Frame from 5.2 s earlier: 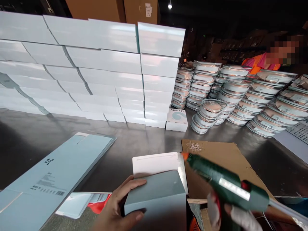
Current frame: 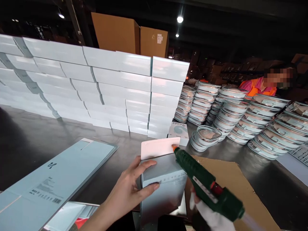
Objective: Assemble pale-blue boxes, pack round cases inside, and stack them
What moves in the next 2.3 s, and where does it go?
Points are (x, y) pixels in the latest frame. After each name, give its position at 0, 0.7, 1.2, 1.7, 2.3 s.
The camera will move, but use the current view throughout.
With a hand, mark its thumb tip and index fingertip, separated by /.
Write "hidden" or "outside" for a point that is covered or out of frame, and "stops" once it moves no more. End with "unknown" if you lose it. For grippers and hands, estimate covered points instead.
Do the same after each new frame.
pale-blue box: (163, 183) (160, 179) (159, 180) (173, 180) (181, 124)
green hot glue gun: (209, 186) (225, 189) (225, 189) (225, 189) hidden
left hand: (155, 182)/(156, 164) (147, 191)/(153, 171) (146, 190)/(155, 186) (140, 174)/(139, 158) (73, 155)/(71, 153)
right hand: (197, 195)/(191, 196) (195, 188)/(204, 154) (170, 194)/(164, 184) (193, 195)/(189, 172) (180, 136)/(180, 127)

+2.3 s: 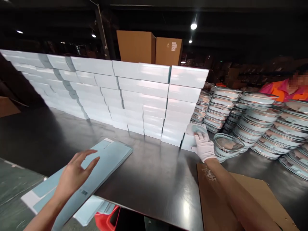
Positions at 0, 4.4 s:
pale-blue box: (89, 170) outside
left hand: (99, 155)/(96, 152) outside/(165, 221)
right hand: (194, 144)/(194, 134) outside/(240, 198)

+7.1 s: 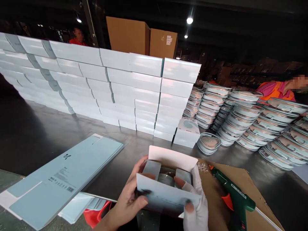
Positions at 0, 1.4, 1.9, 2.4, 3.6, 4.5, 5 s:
pale-blue box: (167, 189) (172, 181) (175, 182) (170, 180) (190, 181) (193, 121) (193, 121)
pale-blue box: (65, 175) (65, 175) (65, 175) (65, 175) (65, 175) (72, 170) (134, 203)
green hot glue gun: (234, 192) hidden hidden hidden (243, 201) stops
left hand: (147, 193)/(155, 178) (172, 183)/(174, 164) (169, 184)/(171, 167) (158, 191)/(165, 172) (151, 170)/(151, 155) (84, 143)/(59, 154) (113, 189)/(100, 191)

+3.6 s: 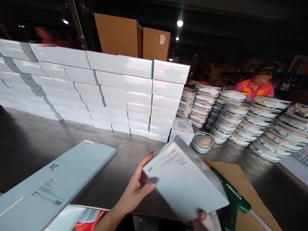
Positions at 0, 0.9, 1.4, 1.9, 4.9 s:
pale-blue box: (185, 181) (186, 121) stops
pale-blue box: (52, 183) (59, 180) (126, 211) (158, 191) (164, 214)
left hand: (145, 173)/(145, 157) (72, 150)/(45, 163) (103, 197)/(89, 200) (138, 192)/(142, 178) outside/(148, 203)

